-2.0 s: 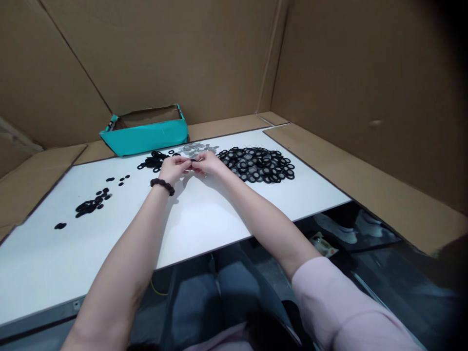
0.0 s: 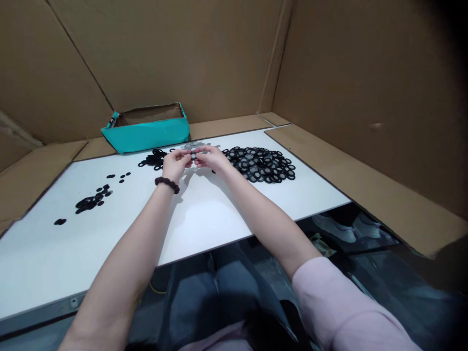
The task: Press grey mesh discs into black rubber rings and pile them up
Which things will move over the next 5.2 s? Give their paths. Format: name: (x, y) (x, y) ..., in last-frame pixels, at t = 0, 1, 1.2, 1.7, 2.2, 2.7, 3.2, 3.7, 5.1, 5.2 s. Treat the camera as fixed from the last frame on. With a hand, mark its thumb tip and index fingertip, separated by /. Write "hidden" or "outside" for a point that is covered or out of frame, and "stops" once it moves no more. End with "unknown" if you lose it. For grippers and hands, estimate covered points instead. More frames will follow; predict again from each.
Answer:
black rubber ring with mesh disc: (193, 156) (194, 159) (193, 160) (194, 157) (195, 158) (194, 157) (198, 157) (197, 160) (234, 138) hidden
left hand: (191, 155)/(192, 153) (195, 161)/(195, 157) (194, 160)/(193, 158) (192, 158)/(190, 159) (193, 157)/(194, 155) (197, 162)/(195, 156) (196, 159)/(191, 156) (202, 164)/(197, 157) (162, 166)/(164, 166) (164, 166)/(165, 167)
right hand: (196, 155)/(193, 153) (196, 156)/(195, 157) (193, 158)/(196, 164) (195, 158)/(196, 160) (194, 159)/(197, 159) (193, 159)/(197, 161) (199, 154)/(198, 150) (197, 163)/(196, 152) (233, 140)/(230, 140) (230, 137)/(227, 138)

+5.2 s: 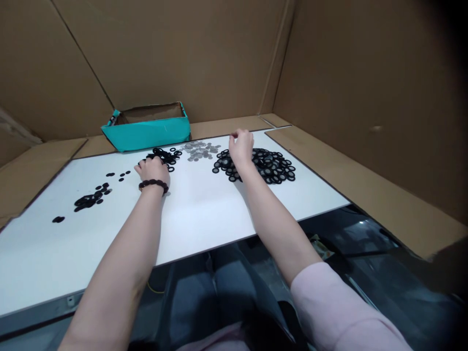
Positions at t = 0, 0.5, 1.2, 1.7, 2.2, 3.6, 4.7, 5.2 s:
black rubber ring: hidden hidden (174, 158) (177, 159) (178, 155) (197, 157) (196, 161) (196, 168)
grey mesh disc: hidden hidden hidden hidden (207, 136) (198, 157) (197, 162) (196, 168)
left hand: (163, 165)/(165, 166) (162, 162)/(162, 160) (173, 160)/(172, 159) (177, 160)/(175, 159) (179, 157)/(178, 154) (195, 159)/(197, 156) (195, 163)/(197, 158) (197, 165)/(196, 170)
right hand: (231, 137)/(228, 138) (192, 164)/(191, 163) (202, 152)/(200, 153) (202, 151)/(199, 152) (208, 141)/(203, 140) (196, 162)/(199, 162) (197, 164)/(200, 164) (197, 170)/(199, 171)

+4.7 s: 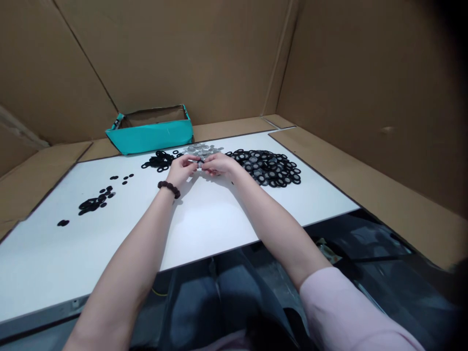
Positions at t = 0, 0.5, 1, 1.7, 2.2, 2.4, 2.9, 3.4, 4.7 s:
left hand: (198, 166)/(200, 161) (201, 168)/(199, 172) (198, 167)/(197, 170) (197, 164)/(199, 160) (197, 169)/(200, 165) (200, 169)/(199, 169) (198, 167)/(197, 171) (197, 165)/(199, 162) (195, 167)/(196, 168)

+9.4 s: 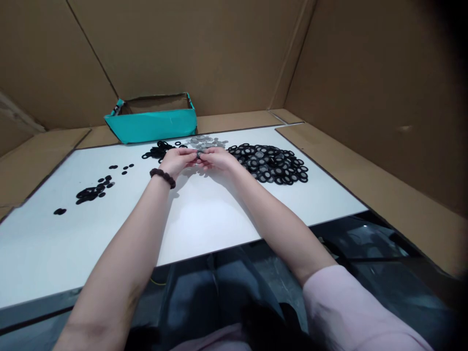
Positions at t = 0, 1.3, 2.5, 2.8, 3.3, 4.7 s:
black rubber ring: (200, 154) (200, 152) (198, 143) stops
grey mesh disc: (200, 154) (200, 152) (198, 143) stops
left hand: (198, 155)/(199, 153) (199, 152)/(199, 151) (198, 148)/(197, 138) (198, 145)/(198, 137) (197, 145)/(197, 144) (199, 149)/(198, 144)
right hand: (199, 156)/(199, 156) (200, 153)/(201, 153) (196, 147)/(198, 140) (195, 145)/(198, 138) (199, 146)/(199, 146) (198, 144)/(201, 143)

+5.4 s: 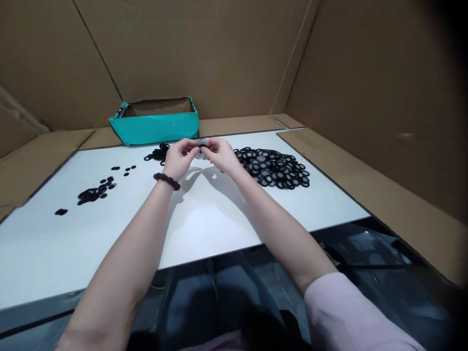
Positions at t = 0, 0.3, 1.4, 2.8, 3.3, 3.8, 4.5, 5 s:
black rubber ring: (200, 147) (202, 150) (205, 146) (202, 152) (201, 148) (200, 150) (200, 157) (201, 161)
grey mesh disc: (200, 147) (202, 150) (205, 146) (202, 152) (201, 148) (200, 150) (200, 157) (201, 161)
left hand: (199, 148)/(199, 148) (200, 152)/(198, 153) (197, 146)/(198, 145) (199, 150)/(199, 153) (199, 148)/(200, 154) (202, 151)/(201, 154) (202, 160)/(201, 160) (205, 163)/(205, 164)
right hand: (201, 148)/(204, 152) (202, 152)/(204, 156) (205, 145)/(207, 142) (200, 153)/(203, 156) (199, 145)/(201, 144) (200, 152)/(198, 147) (203, 156)/(194, 154) (204, 161)/(195, 157)

